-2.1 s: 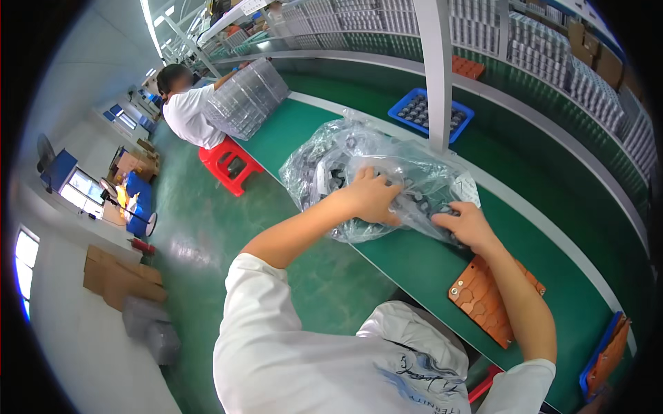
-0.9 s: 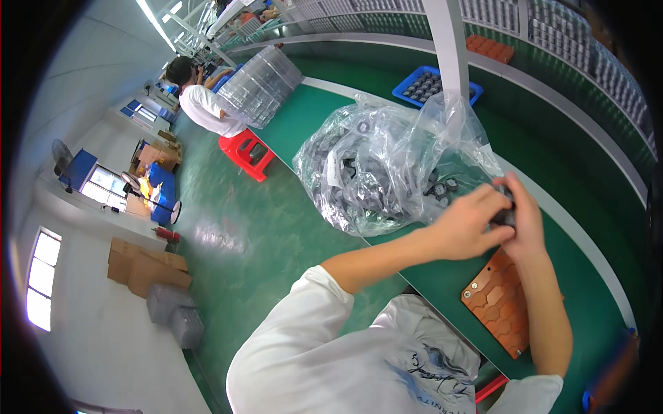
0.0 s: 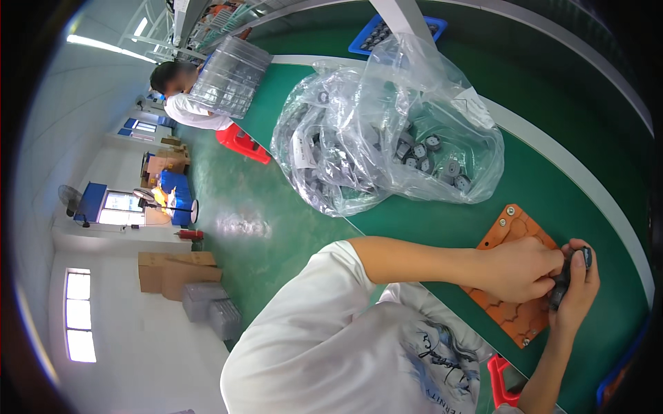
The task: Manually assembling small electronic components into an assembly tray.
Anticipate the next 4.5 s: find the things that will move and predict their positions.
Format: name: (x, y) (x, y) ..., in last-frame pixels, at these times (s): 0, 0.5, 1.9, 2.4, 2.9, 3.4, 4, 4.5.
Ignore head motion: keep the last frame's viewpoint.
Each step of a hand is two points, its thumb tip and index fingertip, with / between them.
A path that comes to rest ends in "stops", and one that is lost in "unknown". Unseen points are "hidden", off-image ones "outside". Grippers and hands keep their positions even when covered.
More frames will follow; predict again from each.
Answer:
handful of gray components: (568, 274) (551, 261) (544, 278) (545, 264) (572, 268) (581, 273) (573, 281) (579, 279)
left hand: (545, 290)/(545, 277) (505, 220)/(515, 215) (505, 223)/(524, 215) (507, 219)/(518, 210) (503, 222)/(520, 217) (503, 219)/(517, 213) (501, 226)/(515, 223) (500, 222)/(522, 213)
right hand: (578, 251)/(572, 243) (542, 260)/(554, 239) (531, 284)/(542, 264) (532, 273)/(541, 255) (555, 270)/(559, 253) (572, 267)/(571, 246) (563, 277)/(564, 257) (570, 276)/(569, 255)

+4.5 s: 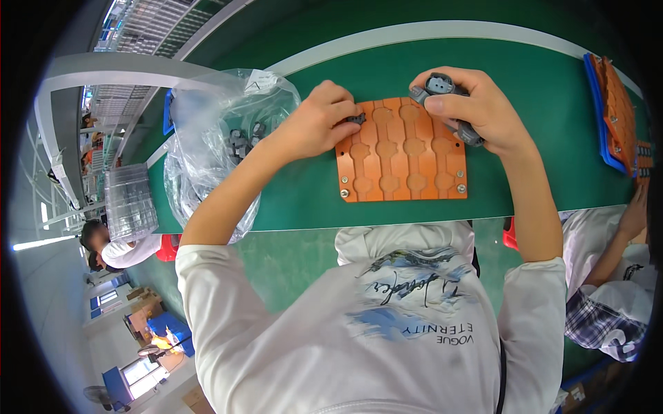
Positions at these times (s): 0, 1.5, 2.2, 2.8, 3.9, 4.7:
handful of gray components: (445, 95) (462, 98) (454, 106) (445, 140) (490, 86) (476, 75)
gray round component: (356, 119) (382, 114) (382, 117) (366, 113) stops
gray round component: hidden hidden hidden (421, 119) (410, 109) hidden
gray round component: hidden hidden hidden hidden (433, 111) (413, 114)
left hand: (354, 131)/(362, 108) (379, 123)/(384, 107) (374, 125)/(385, 105) (410, 137)/(435, 106) (413, 113)/(413, 103) (415, 131)/(420, 114)
right hand: (428, 101)/(417, 91) (448, 65)/(424, 61) (430, 86)/(412, 78) (422, 136)/(406, 129) (484, 44)/(469, 54) (465, 78)/(471, 70)

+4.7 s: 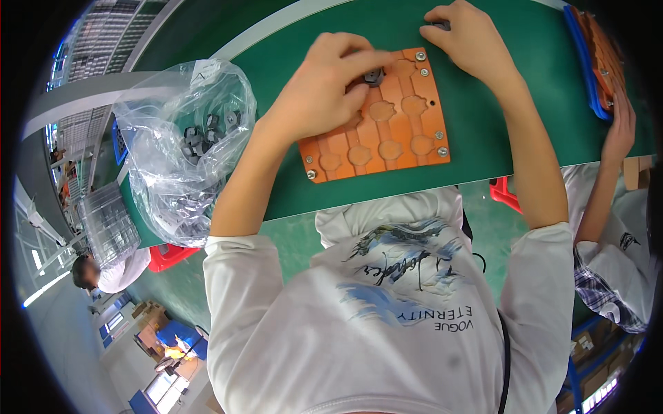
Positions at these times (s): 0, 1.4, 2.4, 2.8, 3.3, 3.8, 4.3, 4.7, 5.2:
handful of gray components: (441, 25) (467, 43) (461, 60) (465, 73) (461, 81) (486, 65) (540, 137) (477, 99) (477, 78)
empty orange molded plate: hidden hidden hidden outside outside outside (474, 14) (516, 45) (501, 41)
left hand: (378, 94)/(382, 74) (373, 107)/(365, 79) outside outside outside unknown
right hand: (429, 29)/(435, 20) (449, 43)/(462, 24) (457, 63)/(463, 52) (452, 75)/(461, 63) (446, 82)/(453, 67) (469, 63)/(471, 54) (548, 102)/(522, 105) (480, 53)/(458, 63) (473, 33)/(452, 42)

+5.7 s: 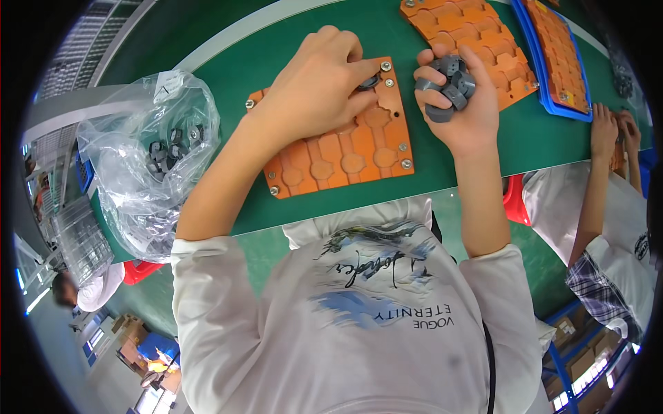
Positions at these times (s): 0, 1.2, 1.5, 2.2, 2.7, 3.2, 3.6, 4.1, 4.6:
handful of gray components: (448, 86) (410, 118) (415, 116) (393, 108) (340, 124) (403, 89) (377, 115) hidden hidden
gray round component: hidden (395, 95) (279, 128) (280, 147) (276, 144) hidden hidden hidden hidden
gray round component: hidden hidden hidden hidden (337, 128) (330, 126) (325, 124) (325, 121) (318, 121)
gray round component: hidden hidden hidden hidden hidden (404, 77) (362, 115) (362, 115) (350, 118)
left hand: (362, 88)/(372, 69) (381, 90)/(379, 73) (281, 120)/(282, 111) (281, 147)/(290, 130) (285, 148)/(280, 127) (336, 135)/(323, 123) (311, 139)/(320, 120) (316, 137)/(321, 121) (318, 135)/(320, 109)
right hand: (465, 50)/(442, 49) (389, 91)/(371, 77) (387, 85)/(378, 79) (381, 120)/(381, 100) (324, 131)/(331, 117) (400, 96)/(378, 86) (356, 116)/(350, 102) (357, 125)/(361, 102) (355, 128)/(336, 112)

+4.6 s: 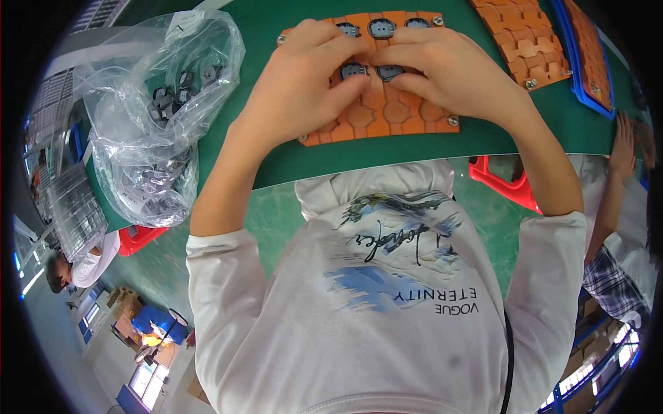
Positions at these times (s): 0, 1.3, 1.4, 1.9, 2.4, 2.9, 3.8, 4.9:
gray round component: hidden (423, 60) hidden hidden hidden hidden (425, 74) (425, 74)
left hand: (360, 80)/(367, 52) (407, 83)/(415, 69) (417, 88)/(422, 76) (432, 83)/(427, 68) (428, 86)/(416, 68) (417, 76)/(426, 61) unknown
right hand: (399, 79)/(381, 60) (449, 40)/(448, 14) (456, 43)/(453, 21) (466, 46)/(464, 31) (462, 45)/(459, 30) (466, 42)/(463, 30) (459, 48)/(460, 40) (447, 50)/(446, 39)

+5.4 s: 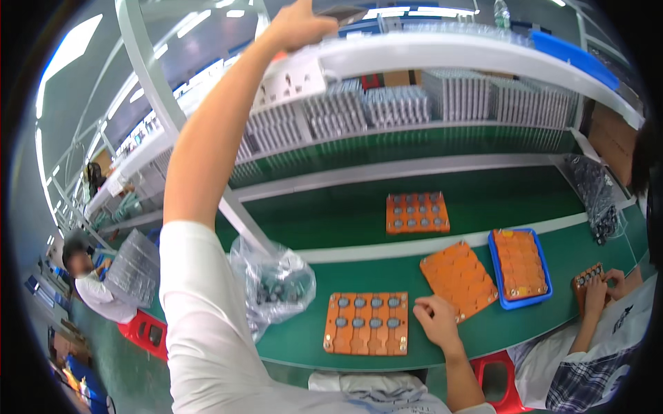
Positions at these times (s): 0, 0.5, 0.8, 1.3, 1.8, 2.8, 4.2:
handful of gray components: hidden (446, 323) (415, 310) (417, 304) (419, 298) hidden hidden
gray round component: hidden hidden hidden hidden (346, 324) hidden (344, 345)
left hand: (330, 25)/(314, 1) (365, 96)/(354, 62) (410, 328)/(406, 321) (405, 299)/(402, 295) (342, 333)/(345, 324) (339, 342)/(341, 335) (339, 351)/(343, 340)
right hand: (416, 309)/(418, 303) (441, 297)/(436, 292) (432, 283)/(413, 277) (430, 275)/(409, 280) (423, 281)/(417, 272) (423, 294)/(427, 287) (423, 290)/(428, 287)

